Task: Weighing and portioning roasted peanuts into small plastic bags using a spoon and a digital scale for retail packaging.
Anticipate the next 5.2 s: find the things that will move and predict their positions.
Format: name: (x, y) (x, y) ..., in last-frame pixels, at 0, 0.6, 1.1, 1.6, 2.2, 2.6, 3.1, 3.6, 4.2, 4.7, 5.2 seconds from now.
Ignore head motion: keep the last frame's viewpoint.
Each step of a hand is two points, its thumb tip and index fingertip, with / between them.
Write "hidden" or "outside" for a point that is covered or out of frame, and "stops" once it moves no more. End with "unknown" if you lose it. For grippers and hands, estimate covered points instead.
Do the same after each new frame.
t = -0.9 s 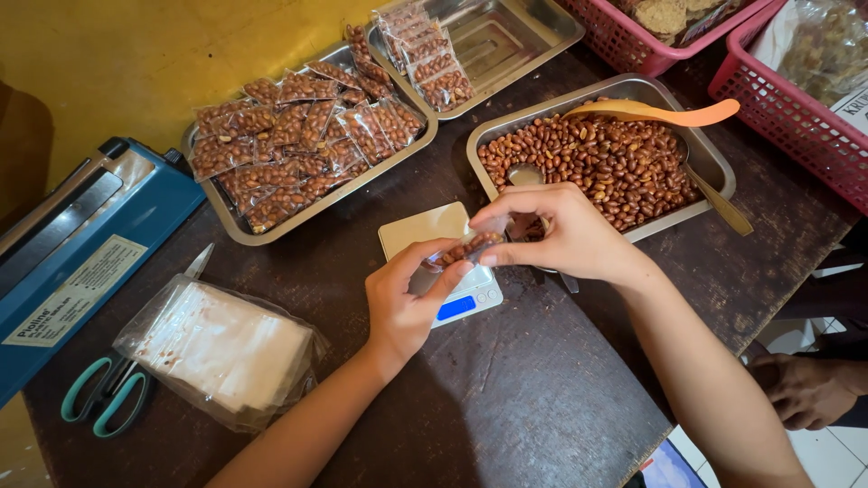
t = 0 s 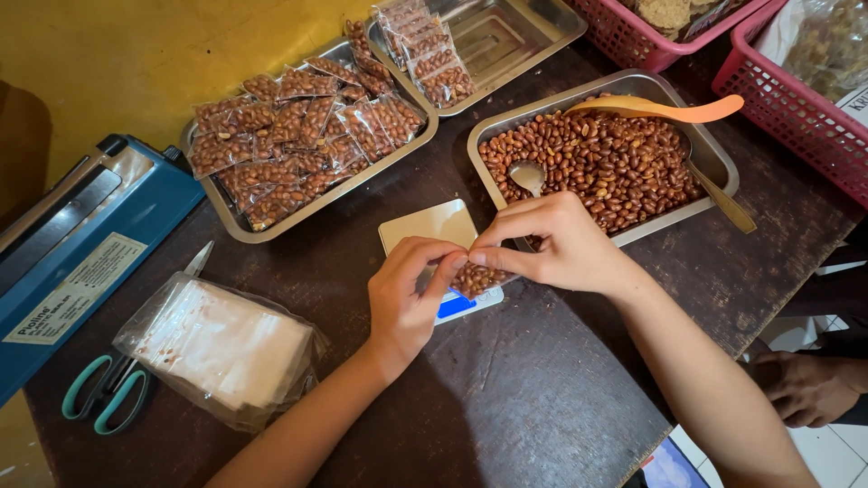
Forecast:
small clear bag of peanuts: (476, 277) (490, 268) (502, 254) (492, 253) (470, 245) (460, 248) (460, 248) (460, 248) (460, 248) (481, 304) (470, 41)
left hand: (459, 254)/(461, 254) (457, 254)/(459, 255) (456, 258)/(456, 259) (440, 250)/(443, 255) (425, 237)/(422, 254) (421, 235)/(415, 254) (414, 232)/(407, 254) (391, 227)/(398, 255) (461, 258)/(426, 229) (474, 320)/(490, 271) (465, 63)/(455, 25)
right hand: (471, 260)/(468, 263) (485, 228)/(473, 233) (500, 210)/(489, 212) (493, 212)/(487, 215) (493, 214)/(475, 190) (488, 225)/(479, 207) (481, 223)/(480, 218) (489, 207)/(489, 204) (486, 222)/(486, 212) (532, 171)/(529, 138) (590, 126)/(586, 100)

